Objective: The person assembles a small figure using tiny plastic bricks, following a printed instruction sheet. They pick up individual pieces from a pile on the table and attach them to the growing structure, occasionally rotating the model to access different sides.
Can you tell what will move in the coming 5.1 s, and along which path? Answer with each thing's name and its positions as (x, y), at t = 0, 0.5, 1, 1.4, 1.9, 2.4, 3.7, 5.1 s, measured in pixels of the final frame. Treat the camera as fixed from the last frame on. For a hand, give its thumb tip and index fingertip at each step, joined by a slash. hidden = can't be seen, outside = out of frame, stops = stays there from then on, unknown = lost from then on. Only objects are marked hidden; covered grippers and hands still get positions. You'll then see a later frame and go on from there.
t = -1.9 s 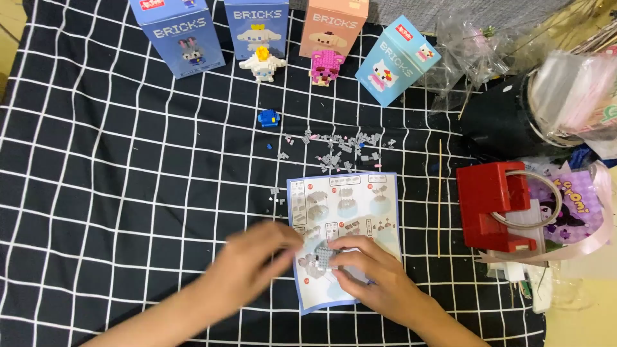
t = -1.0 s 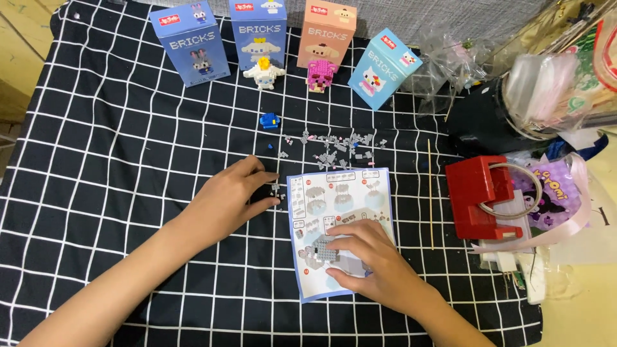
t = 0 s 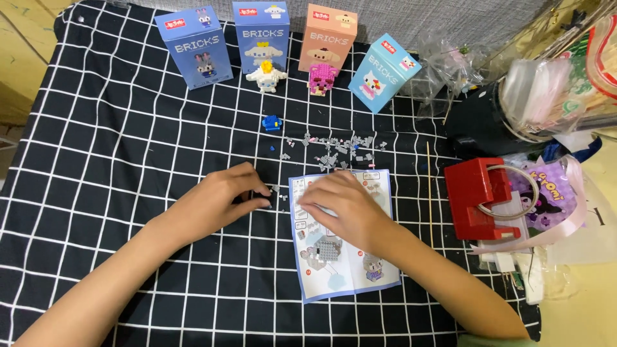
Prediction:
tiny pale pink brick: (283, 198) (308, 206) (335, 215) (338, 226) hidden hidden hidden hidden
left hand: (265, 204)/(267, 196) (269, 209)/(268, 207) (302, 255)/(301, 257) (308, 262)/(306, 262) (331, 268)/(338, 252) (330, 256)/(337, 241) (325, 246)/(333, 245) (329, 256)/(327, 243)
right hand: (305, 208)/(301, 206) (280, 198)/(279, 196) (342, 220)/(335, 219) (345, 232)/(339, 234) (343, 233)/(336, 234) (349, 252)/(342, 251) (342, 252)/(340, 242) (342, 247)/(342, 236)

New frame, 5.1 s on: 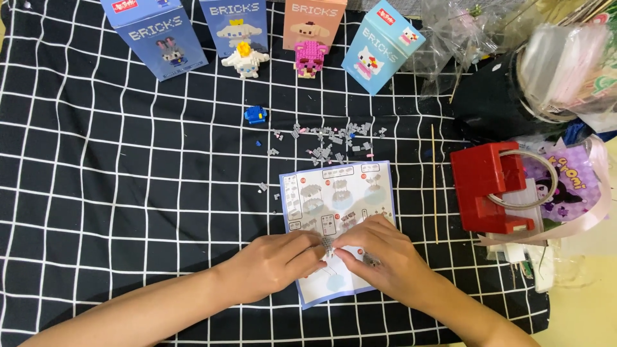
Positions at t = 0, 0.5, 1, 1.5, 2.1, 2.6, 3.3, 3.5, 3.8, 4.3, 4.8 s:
gray and white brick model: (327, 246) (327, 248) (333, 276) (327, 276) (325, 265) (326, 261) stops
left hand: (323, 266)/(320, 252) (319, 265)/(315, 255) (326, 302)/(323, 296) (321, 292)/(321, 278) (324, 284)/(325, 265) (323, 276)/(331, 260) stops
right hand: (336, 256)/(336, 246) (340, 241)/(333, 231) (325, 239)/(320, 233) (324, 226)/(319, 220) (342, 242)/(336, 236) (344, 257)/(338, 255) (340, 257)/(331, 256) (341, 255)/(330, 255) (341, 256)/(330, 255) (341, 262)/(333, 259) (339, 264)/(331, 258)

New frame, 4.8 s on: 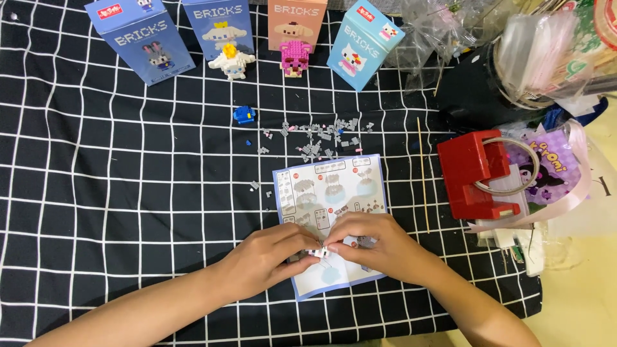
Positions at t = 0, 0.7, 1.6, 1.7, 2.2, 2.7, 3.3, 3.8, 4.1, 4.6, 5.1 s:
left hand: (317, 265)/(322, 250) (315, 262)/(320, 248) (315, 260)/(318, 246) (315, 260)/(318, 246) (315, 259)/(313, 245) (315, 263)/(309, 247) (314, 255)/(320, 243) (316, 259)/(316, 237) (315, 256)/(319, 240) (315, 258)/(320, 239) (314, 259)/(311, 238)
right hand: (331, 253)/(322, 247) (330, 249)/(321, 243) (333, 248)/(319, 240) (332, 249)/(319, 239) (329, 251)/(318, 239) (327, 254)/(323, 241) (326, 251)/(325, 239) (326, 256)/(323, 234) (326, 249)/(324, 238) (328, 251)/(323, 240) (331, 254)/(319, 225)

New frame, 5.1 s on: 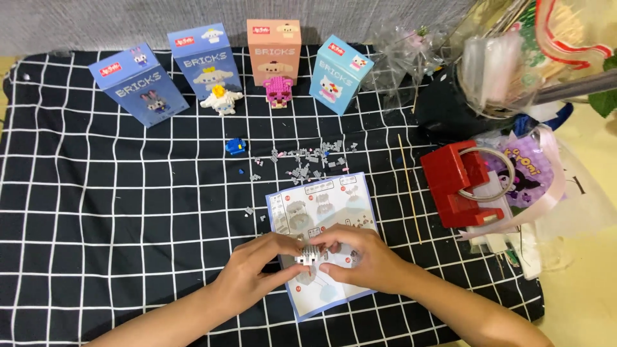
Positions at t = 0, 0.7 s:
gray and white brick model: (310, 255) (321, 247)
left hand: (305, 276)/(300, 256) (250, 212)/(264, 202)
right hand: (323, 270)/(309, 243) (327, 256)/(321, 236)

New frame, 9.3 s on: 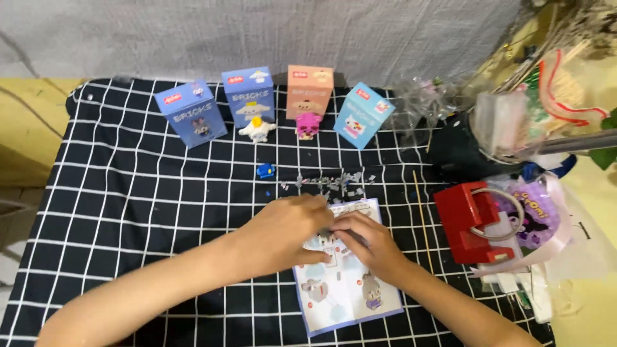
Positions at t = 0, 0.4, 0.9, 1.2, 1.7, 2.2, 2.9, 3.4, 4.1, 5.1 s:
gray and white brick model: (326, 234) (327, 236) (334, 229) (331, 232) (333, 234) (313, 210) (316, 231) (324, 252) (325, 258) (323, 258)
printed instruction sheet: (345, 264) (345, 264) (345, 264) (345, 264) (345, 264) (347, 266) (334, 291) stops
left hand: (329, 270)/(328, 237) (327, 248)/(331, 228) (329, 243)/(334, 222) (334, 254)/(337, 224) (336, 247)/(338, 225) (319, 225)/(311, 203) (320, 251)/(317, 224) (328, 272)/(332, 242) (326, 281)/(336, 238) (325, 280)/(330, 241)
right hand: (338, 234)/(331, 232) (340, 237)/(331, 230) (343, 240)/(341, 231) (342, 240)/(340, 235) (342, 238)/(342, 235) (359, 225)/(356, 222) (357, 233)/(347, 227) (354, 208)/(353, 203) (345, 264)/(338, 256) (345, 263)/(335, 256)

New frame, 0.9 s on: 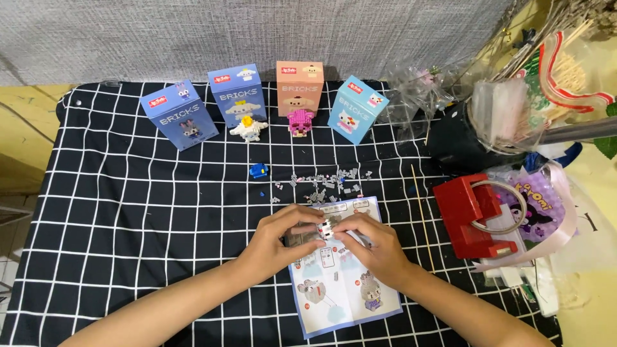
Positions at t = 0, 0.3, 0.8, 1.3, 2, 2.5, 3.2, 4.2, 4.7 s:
gray and white brick model: (326, 228) (324, 232) (325, 234) (303, 211) (306, 232) (315, 254) stops
printed instruction sheet: (343, 265) (343, 265) (343, 265) (342, 266) (329, 291) stops
left hand: (320, 244)/(325, 222) (326, 255)/(328, 224) (328, 247)/(329, 226) (311, 226)/(301, 203) (311, 253)/(307, 225) (320, 274)/(322, 243) (319, 282)/(328, 238) (319, 281)/(323, 241) (318, 281)/(323, 241)
right hand: (337, 239)/(334, 231) (335, 239)/(333, 234) (336, 237)/(335, 235) (352, 224)/(349, 221) (351, 232)/(342, 225) (348, 206)/(347, 200) (339, 264)/(331, 256) (339, 263)/(329, 256) (342, 268)/(328, 260)

